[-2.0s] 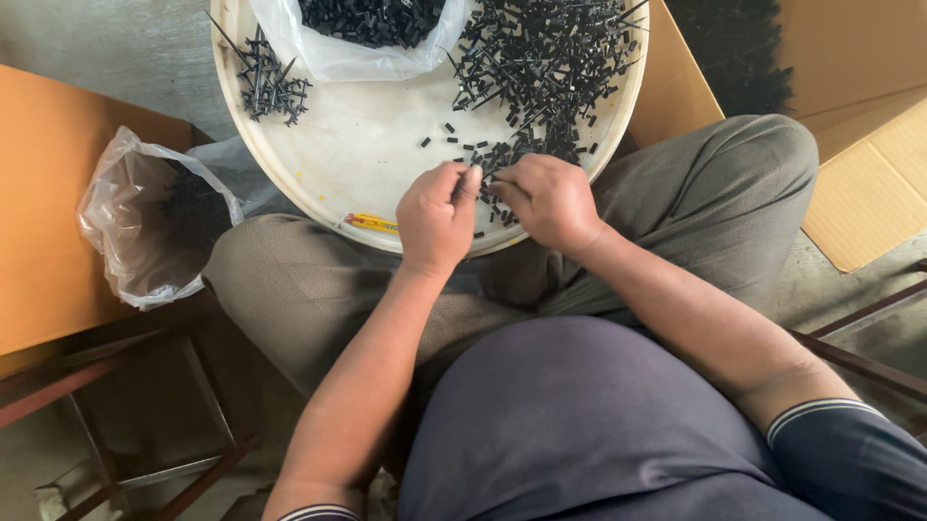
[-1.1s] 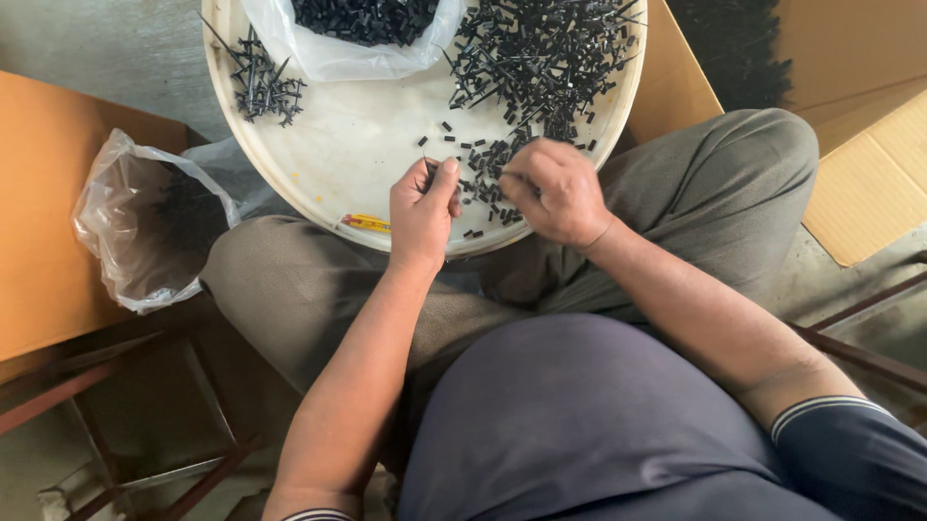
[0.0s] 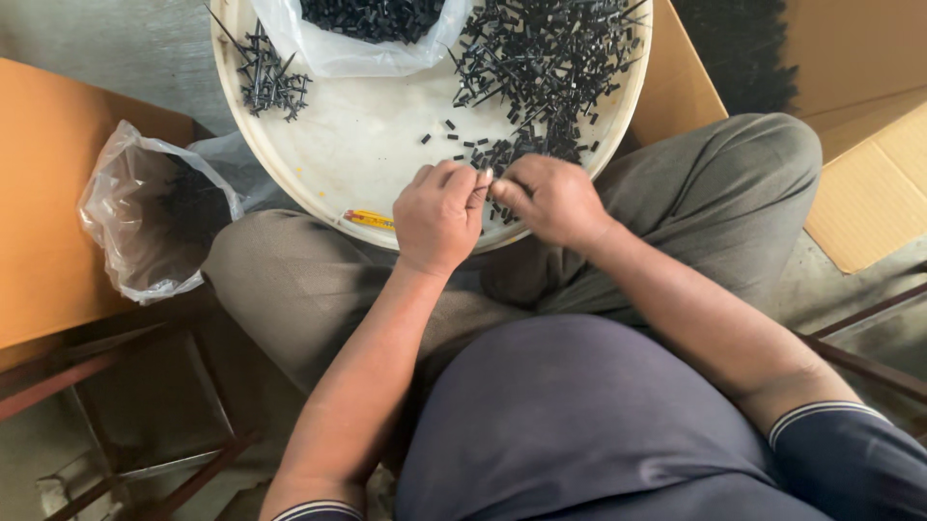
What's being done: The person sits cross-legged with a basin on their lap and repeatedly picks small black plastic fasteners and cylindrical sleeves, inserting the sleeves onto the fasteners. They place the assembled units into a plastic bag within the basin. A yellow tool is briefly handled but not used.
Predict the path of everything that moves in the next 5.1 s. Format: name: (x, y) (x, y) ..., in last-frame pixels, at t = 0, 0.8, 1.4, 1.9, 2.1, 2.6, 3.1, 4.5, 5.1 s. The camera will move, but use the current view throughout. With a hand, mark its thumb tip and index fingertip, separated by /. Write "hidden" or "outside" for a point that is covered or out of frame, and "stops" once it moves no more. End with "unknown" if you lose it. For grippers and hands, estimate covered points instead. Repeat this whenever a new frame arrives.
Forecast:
black plastic fastener stem: (484, 185) (426, 167) (410, 164) hidden hidden hidden hidden hidden hidden
black plastic fastener stem with sleeves: hidden hidden (480, 112) (481, 162) (477, 172) (481, 174) (492, 163) (537, 148) (478, 169)
left hand: (486, 175)/(470, 187) (414, 140)/(424, 161) (438, 154)/(442, 152) (481, 186)/(469, 157) (486, 193)/(483, 171) (479, 170)/(473, 172) (484, 172)/(473, 178) (525, 163)/(520, 161) (474, 172)/(471, 163)
right hand: (497, 185)/(513, 185) (488, 198)/(489, 187) (498, 120)/(496, 118) (506, 163)/(508, 155) (495, 187)/(493, 173) (502, 192)/(505, 174) (517, 179)/(523, 169) (550, 154)/(541, 127) (513, 181)/(501, 151)

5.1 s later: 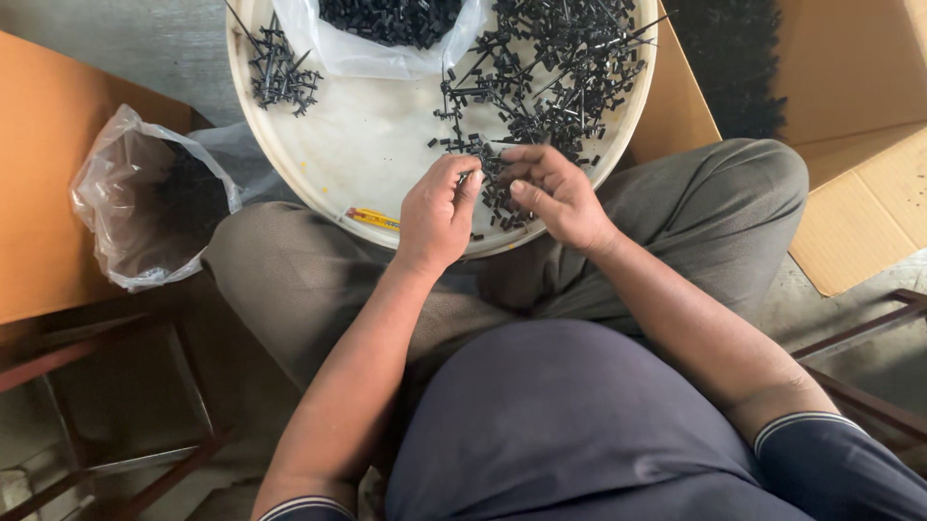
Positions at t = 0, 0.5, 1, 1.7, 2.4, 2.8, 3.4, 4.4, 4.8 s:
black plastic fastener stem with sleeves: (485, 174) (485, 174) (513, 200) (495, 194) (391, 170) (454, 175) (498, 203) (495, 200) (472, 184)
left hand: (481, 176)/(478, 167) (479, 176)/(476, 173) (502, 214)/(499, 207) (493, 188)/(489, 190) (392, 138)/(393, 152) (469, 178)/(463, 161) (505, 204)/(500, 199) (496, 193)/(478, 204) (485, 176)/(471, 199)
right hand: (517, 189)/(507, 158) (502, 189)/(505, 166) (519, 206)/(528, 202) (507, 191)/(509, 186) (485, 187)/(485, 164) (524, 176)/(524, 168) (518, 193)/(518, 181) (501, 209)/(516, 206) (509, 214)/(518, 207)

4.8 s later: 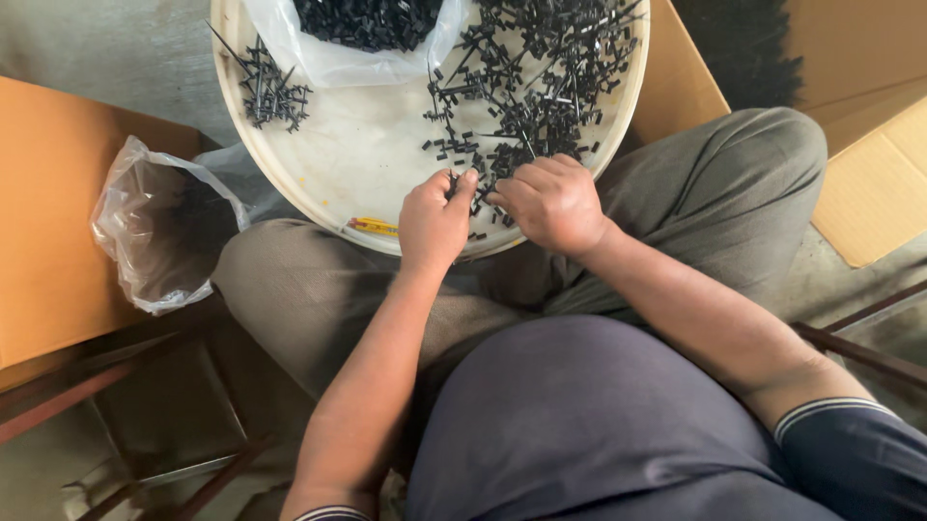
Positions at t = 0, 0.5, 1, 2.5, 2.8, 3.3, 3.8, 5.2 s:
black plastic fastener stem with sleeves: (461, 182) (500, 205) (468, 194) (472, 208) (478, 199) (490, 197) (479, 183) hidden
left hand: (473, 173)/(463, 198) (495, 199)/(484, 205) (477, 189)/(473, 193) (478, 191)/(473, 190) (477, 189)/(471, 187) (479, 188)/(471, 193) (487, 176)/(477, 190) (255, 99)/(224, 82)
right hand: (499, 209)/(508, 201) (507, 208)/(524, 210) (510, 188)/(503, 167) (507, 162)/(517, 173) (500, 191)/(506, 187) (499, 206)/(512, 206) (508, 208)/(525, 208) (528, 206)/(505, 219)

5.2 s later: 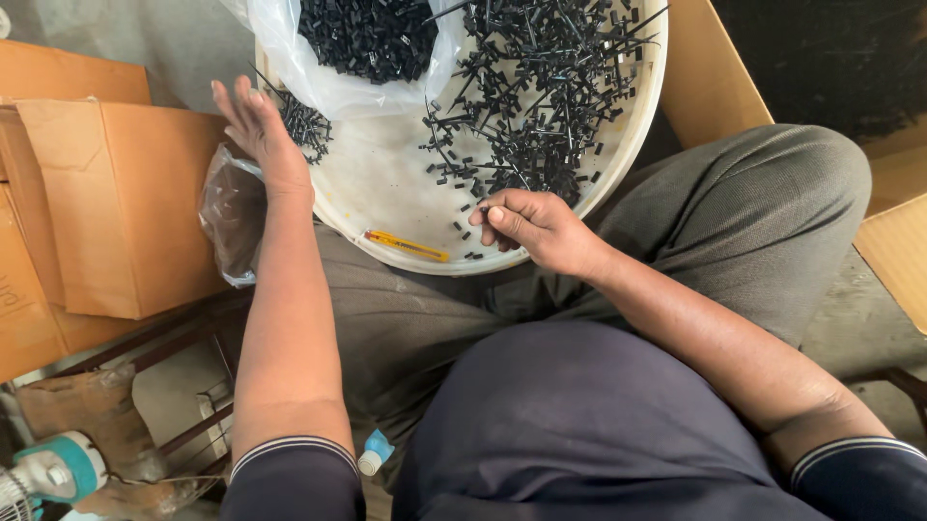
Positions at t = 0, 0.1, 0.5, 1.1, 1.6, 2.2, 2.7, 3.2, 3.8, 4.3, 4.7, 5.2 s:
yellow utility knife: (406, 246) (406, 246) (406, 246) (406, 246) (406, 246) (461, 266) (495, 222) (496, 227) (517, 230) (484, 226) (471, 259) (492, 219)
small black plastic sleeve: (488, 208) (488, 208) (489, 207) (461, 212) hidden hidden hidden hidden (468, 236) (443, 222) (435, 211) (401, 229)
left hand: (256, 96)/(241, 76) (258, 95)/(243, 74) (168, 126)/(191, 69) (449, 226)/(451, 210) (406, 238)/(415, 228) (430, 233)/(437, 222) (443, 262)/(454, 247) (439, 250)/(466, 246) (450, 248)/(466, 225) (432, 232)/(438, 213) (423, 230)/(430, 208) (396, 242)/(396, 216)
right hand: (494, 213)/(476, 223) (497, 213)/(477, 222) (495, 209)/(488, 217) (477, 205)/(475, 221) (474, 265)/(473, 250) (470, 277)/(473, 267) (504, 242)/(483, 216) (516, 253)/(501, 225) (521, 240)/(503, 214) (531, 215)/(526, 191) (514, 269)/(494, 249) (538, 236)/(528, 230)

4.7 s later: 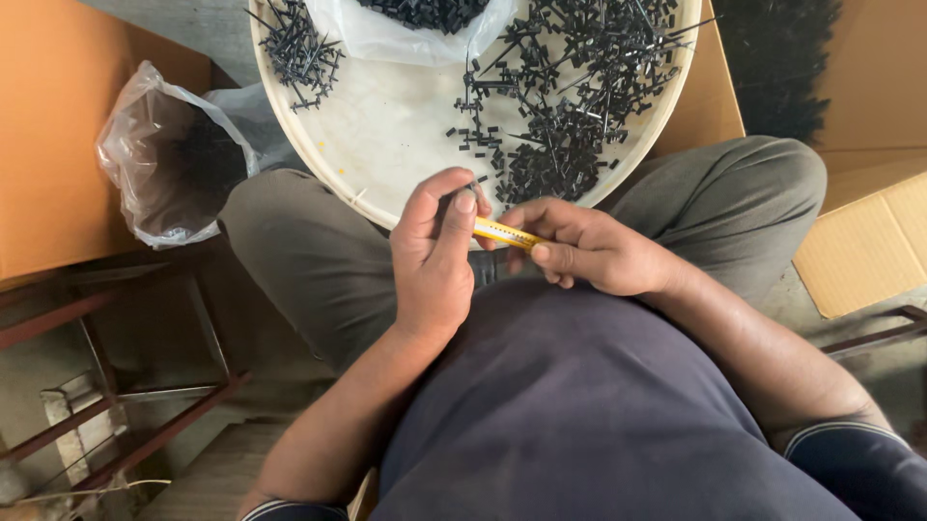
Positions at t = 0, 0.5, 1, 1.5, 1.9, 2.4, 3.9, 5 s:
yellow utility knife: (507, 234) (526, 196) (550, 214) (536, 219) (537, 220) (542, 220) (356, 165) (387, 146)
small black plastic sleeve: (477, 181) (439, 197) (491, 210) (505, 218) (510, 224) (514, 228) hidden hidden
left hand: (462, 200)/(469, 178) (433, 209)/(433, 182) (477, 220)/(489, 197) (485, 225)/(500, 206) (494, 231)/(508, 209) (499, 234)/(511, 217) (408, 190)/(362, 187) (537, 213)/(530, 205)
right hand: (540, 249)/(515, 229) (564, 219)/(549, 214) (555, 236)/(545, 205) (541, 234)/(529, 199) (546, 234)/(535, 200) (552, 226)/(533, 221) (488, 135)/(487, 130) (545, 189)/(553, 188)

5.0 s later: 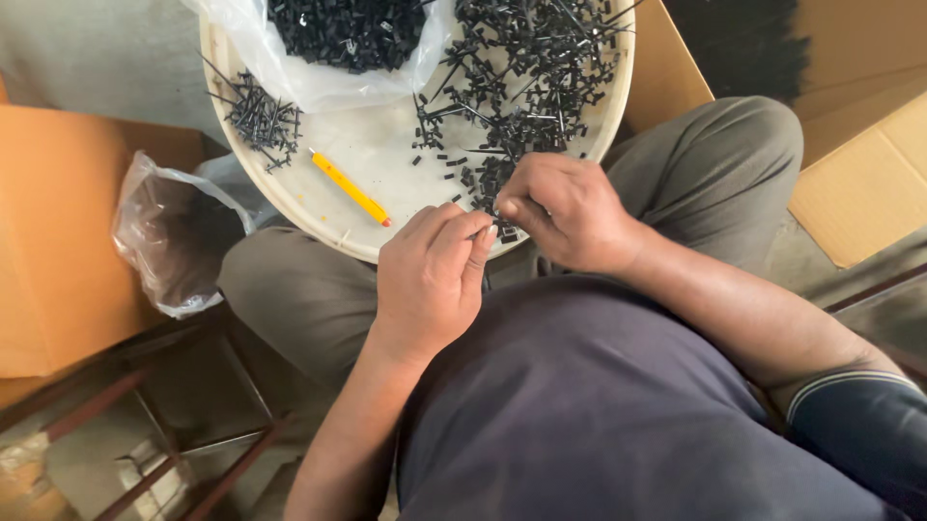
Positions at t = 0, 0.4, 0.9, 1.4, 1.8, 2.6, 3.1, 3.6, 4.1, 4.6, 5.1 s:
black plastic fastener stem with sleeves: (492, 221) (491, 217) (436, 194) (476, 209) (494, 217) (435, 213) hidden hidden hidden hidden hidden
left hand: (489, 229)/(481, 221) (487, 216)/(479, 210) (455, 189)/(448, 223) (475, 203)/(463, 221) (497, 219)/(482, 223) (424, 188)/(423, 216) (402, 150)/(375, 140) (435, 167)/(431, 165) (474, 236)/(466, 227) (470, 212)/(459, 214) (471, 208)/(457, 213)
right hand: (503, 199)/(511, 195) (521, 192)/(508, 209) (505, 230)/(516, 217) (498, 217)/(495, 205) (490, 197)/(503, 212) (497, 241)/(512, 234) (521, 213)/(512, 211) (518, 198)/(509, 212) (482, 210)/(475, 212) (479, 219)/(482, 212) (497, 202)/(490, 215)

